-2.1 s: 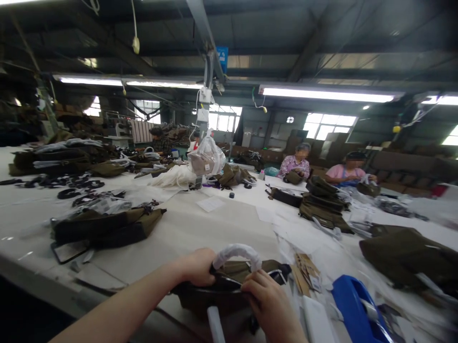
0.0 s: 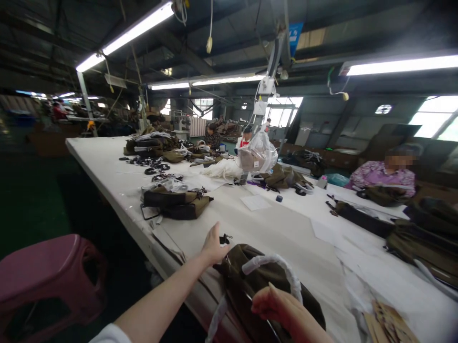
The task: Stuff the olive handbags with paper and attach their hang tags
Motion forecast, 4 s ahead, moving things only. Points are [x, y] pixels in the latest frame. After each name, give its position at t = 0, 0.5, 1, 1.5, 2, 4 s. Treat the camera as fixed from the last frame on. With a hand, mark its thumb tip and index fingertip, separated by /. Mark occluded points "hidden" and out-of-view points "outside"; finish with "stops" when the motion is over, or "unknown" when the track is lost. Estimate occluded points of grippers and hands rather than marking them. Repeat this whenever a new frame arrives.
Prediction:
olive handbag with white-wrapped handles: [268, 291] [268, 296] [230, 240] [231, 226] [231, 229] [229, 240]
coiled black strap with white wrap: [225, 239] [189, 230] stops
small white paper sheet: [255, 202] [255, 202] [255, 202] [255, 199] [273, 216] hidden
large beige stuffing paper sheet: [276, 238] [276, 238] [276, 238] [276, 238] [276, 238] [309, 302]
left hand: [232, 244]/[229, 230] [248, 266]/[253, 266] [212, 238]/[215, 235] [213, 240]/[213, 235] [215, 240]/[212, 235] outside
right hand: [268, 279]/[254, 302] [296, 303]/[282, 329] [280, 236]/[279, 247] [252, 208]/[252, 203] [278, 227]/[276, 225] outside

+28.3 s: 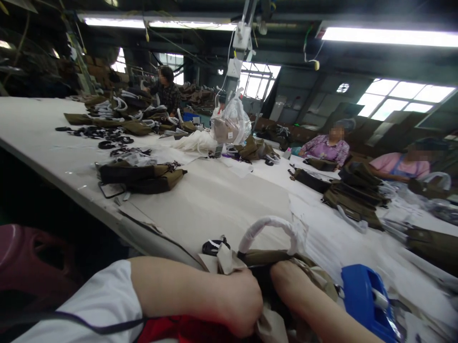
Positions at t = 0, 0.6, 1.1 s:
olive handbag with white-wrapped handles: [286, 281] [290, 286] [278, 258]
large beige stuffing paper sheet: [240, 276] [247, 272] [253, 256]
left hand: [249, 328]/[243, 314] [248, 301]/[244, 302] [249, 275]/[253, 253]
right hand: [278, 274]/[271, 282] [294, 287]/[284, 288] [268, 268]/[268, 271]

